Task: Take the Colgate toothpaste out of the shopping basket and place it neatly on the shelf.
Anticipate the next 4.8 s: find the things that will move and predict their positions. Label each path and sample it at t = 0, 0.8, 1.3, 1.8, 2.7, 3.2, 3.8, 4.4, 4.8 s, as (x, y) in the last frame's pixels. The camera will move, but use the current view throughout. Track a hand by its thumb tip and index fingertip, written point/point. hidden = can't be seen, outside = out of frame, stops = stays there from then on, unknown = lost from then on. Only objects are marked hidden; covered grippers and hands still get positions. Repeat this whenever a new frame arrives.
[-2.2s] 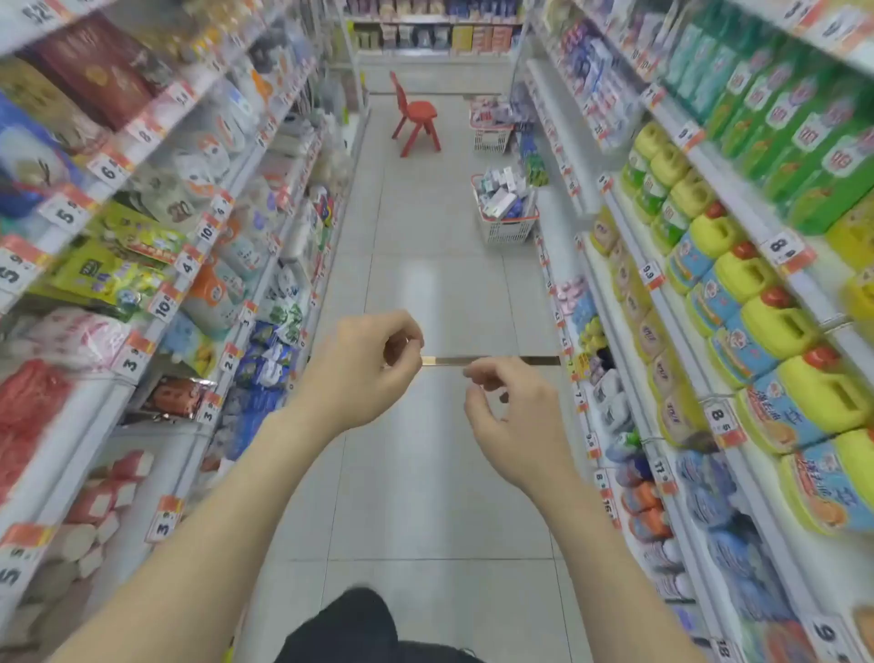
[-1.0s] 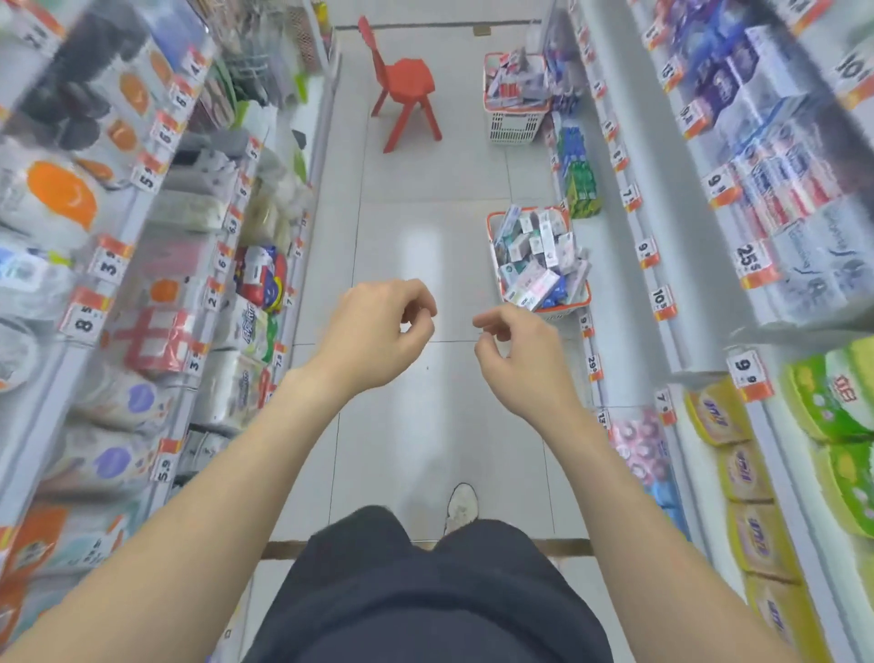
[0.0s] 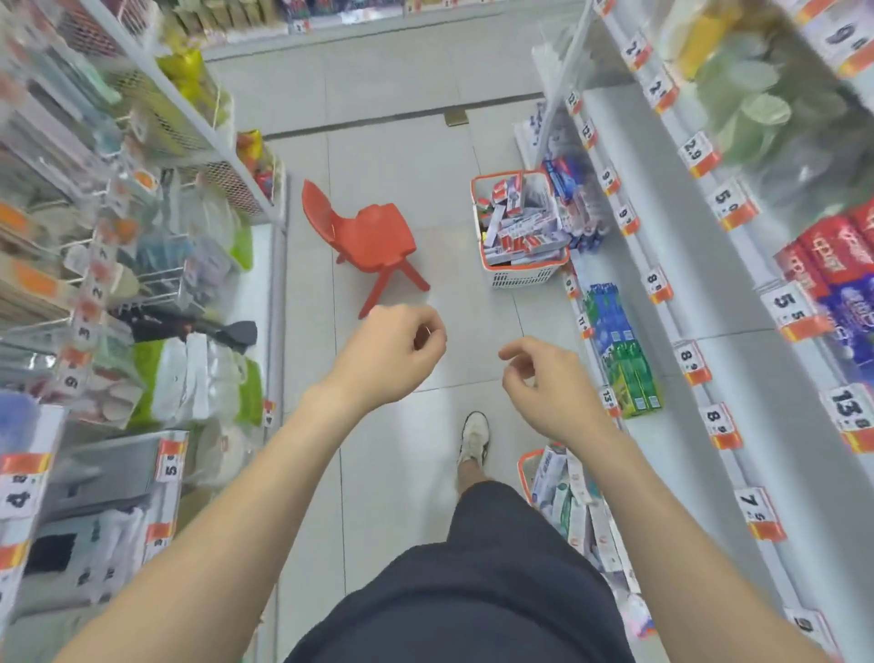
purple and white Colgate 360 toothpaste box: hidden hidden hidden hidden (517, 205) (517, 205) (516, 205) (527, 200) (544, 187)
left hand: (432, 336)/(437, 350) outside/(422, 11) outside outside (513, 159)/(512, 160) (515, 174)/(512, 176) (512, 177)/(512, 177) (514, 180)/(523, 174) (500, 190)/(517, 188)
right hand: (512, 370)/(501, 360) (486, 32)/(477, 34) outside outside (533, 188)/(540, 187) (522, 193)/(519, 189) (516, 197)/(519, 196) (516, 196)/(535, 192) (529, 179)/(547, 179)

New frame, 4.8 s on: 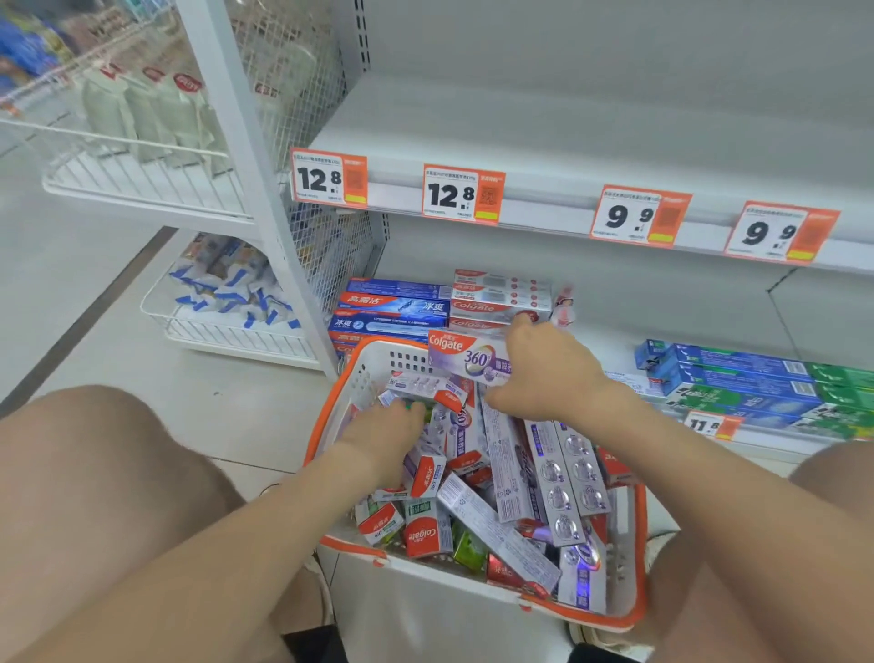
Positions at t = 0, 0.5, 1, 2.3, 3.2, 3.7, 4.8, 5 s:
purple and white Colgate 360 toothpaste box: (481, 358) (460, 304) (428, 317) (416, 137) (383, 148) (378, 140) stops
purple and white Colgate 360 toothpaste box: (417, 451) (408, 345) (376, 300) (416, 102) (382, 106) stops
purple and white Colgate 360 toothpaste box: (603, 419) (603, 419) (603, 419) (603, 419) (603, 419) (603, 419) (622, 382) (632, 381)
purple and white Colgate 360 toothpaste box: (583, 465) (583, 465) (583, 465) (583, 465) (583, 465) (583, 465) (562, 474) (571, 477)
left hand: (393, 466)/(411, 416) (388, 269)/(382, 275) (473, 186)/(424, 214) (362, 141)/(362, 95) (350, 141)/(342, 114) (456, 314)/(449, 310) (514, 454)/(567, 425) (504, 467)/(558, 436)
right hand: (484, 384)/(512, 340) (485, 308)/(487, 270) (459, 248)/(430, 187) (420, 164)/(442, 68) (410, 141)/(427, 104) (493, 325)/(481, 325) (626, 352)/(660, 362) (611, 347)/(634, 315)

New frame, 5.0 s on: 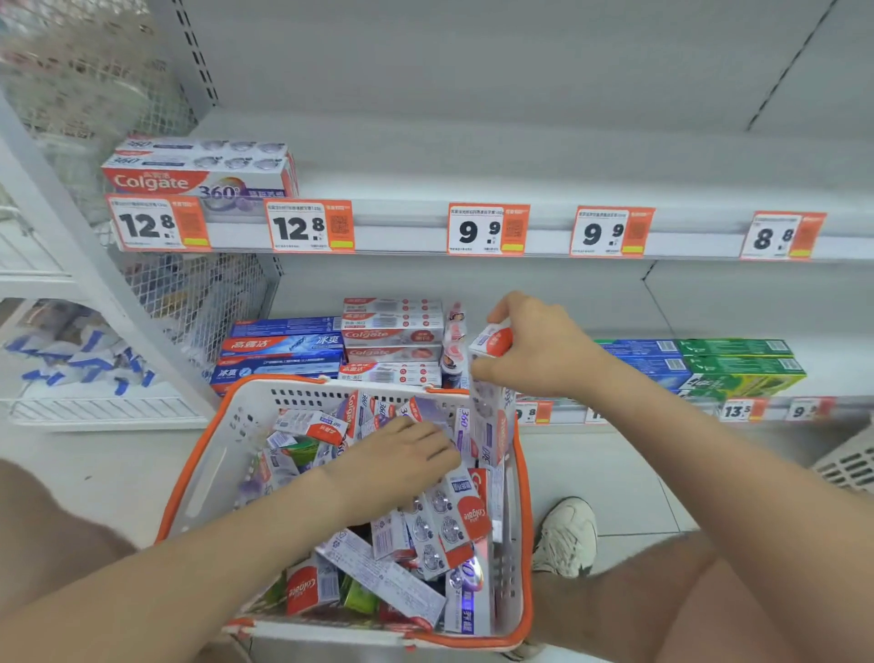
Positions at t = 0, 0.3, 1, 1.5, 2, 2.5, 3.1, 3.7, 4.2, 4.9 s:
purple and white Colgate 360 toothpaste box: (492, 392) (476, 394) (345, 358) (271, 293) (249, 59) (220, 114) (221, 140) (210, 129) stops
purple and white Colgate 360 toothpaste box: (460, 499) (443, 489) (284, 337) (237, 240) (234, 17) (210, 88) (210, 117) (223, 117) stops
purple and white Colgate 360 toothpaste box: (425, 533) (425, 533) (425, 533) (425, 533) (425, 533) (425, 533) (425, 533) (425, 533) (425, 533) (415, 484)
purple and white Colgate 360 toothpaste box: hidden hidden (266, 494) (266, 494) (266, 494) (266, 494) (266, 494) (266, 494) (266, 494) (311, 443)
left hand: (402, 500)/(450, 456) (389, 475)/(440, 452) (298, 305)/(296, 315) (291, 323)/(269, 247) (134, 115)/(78, 57) (207, 168)/(200, 130) (211, 182)/(202, 134) (214, 206)/(200, 151) (338, 456)/(331, 435) (307, 480)/(325, 414)
right hand: (473, 360)/(493, 325) (459, 329)/(454, 317) (358, 221)/(384, 278) (281, 145)/(316, 147) (276, 75)/(324, 47) (237, 122)/(258, 87) (203, 124)/(224, 115) (226, 85)/(237, 99) (392, 401)/(405, 403) (417, 509)/(405, 421)

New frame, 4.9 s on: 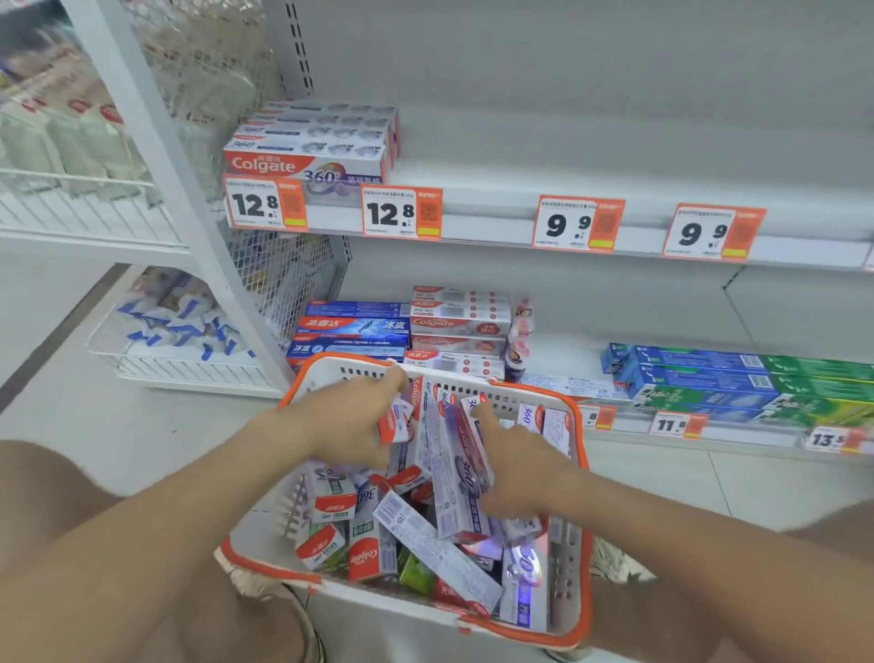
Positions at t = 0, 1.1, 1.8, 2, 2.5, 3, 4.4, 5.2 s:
purple and white Colgate 360 toothpaste box: (494, 472) (439, 280) (418, 312) (431, 287) (436, 249) (426, 262) (294, 86) (305, 94)
purple and white Colgate 360 toothpaste box: (391, 421) (381, 329) (375, 328) (384, 296) (360, 289) (360, 314) (294, 57) (309, 58)
left hand: (383, 456)/(401, 395) (342, 251)/(358, 298) (343, 231)/(364, 282) (391, 281)/(398, 279) (339, 312)/(337, 273) (321, 206)/(328, 212) (297, 189)/(291, 158) (399, 382)/(386, 371)
right hand: (485, 497)/(475, 410) (430, 256)/(462, 252) (415, 269)/(414, 276) (446, 238)/(429, 266) (442, 221)/(432, 207) (437, 211)/(413, 237) (299, 112)/(285, 45) (386, 292)/(382, 296)

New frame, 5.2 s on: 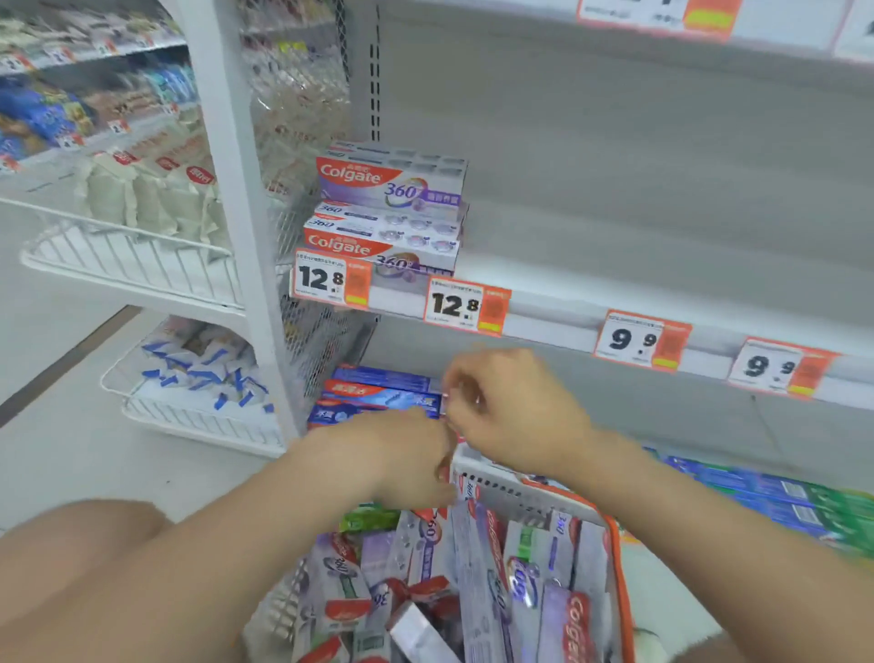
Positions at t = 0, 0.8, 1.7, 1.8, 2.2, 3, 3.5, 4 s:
purple and white Colgate 360 toothpaste box: hidden (485, 598) (522, 505) (526, 493) (491, 510) (512, 429) (566, 426) (540, 450)
purple and white Colgate 360 toothpaste box: hidden (448, 548) (442, 469) (446, 485) (451, 470) (468, 370) (446, 396) (499, 433)
left hand: (452, 489)/(434, 471) (457, 585)/(460, 536) (423, 394)/(419, 423) (437, 385)/(419, 429) (485, 397)/(431, 446) (464, 437)/(460, 371) (465, 438)/(449, 385) (538, 421)/(546, 436)
right hand: (455, 393)/(446, 394) outside/(459, 617) (500, 503)/(509, 415) (503, 486)/(508, 399) (435, 516)/(464, 420) (561, 403)/(579, 304) (596, 345)/(579, 304) (572, 326)/(552, 339)

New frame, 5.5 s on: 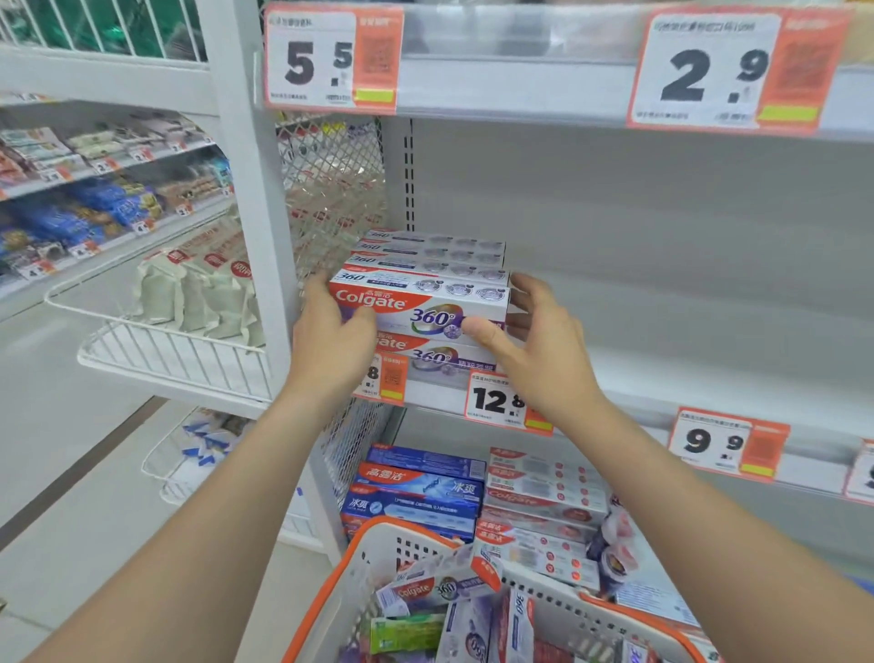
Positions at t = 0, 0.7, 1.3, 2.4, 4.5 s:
purple and white Colgate 360 toothpaste box: (423, 269) (423, 266) (429, 268) (421, 269) (440, 286)
left hand: (365, 310)/(349, 278) (359, 313)/(361, 289) (397, 294)/(375, 255) (405, 334)/(353, 294) outside
right hand: (462, 320)/(501, 273) (483, 357)/(488, 323) (479, 230)/(459, 211) (485, 346)/(488, 312) outside

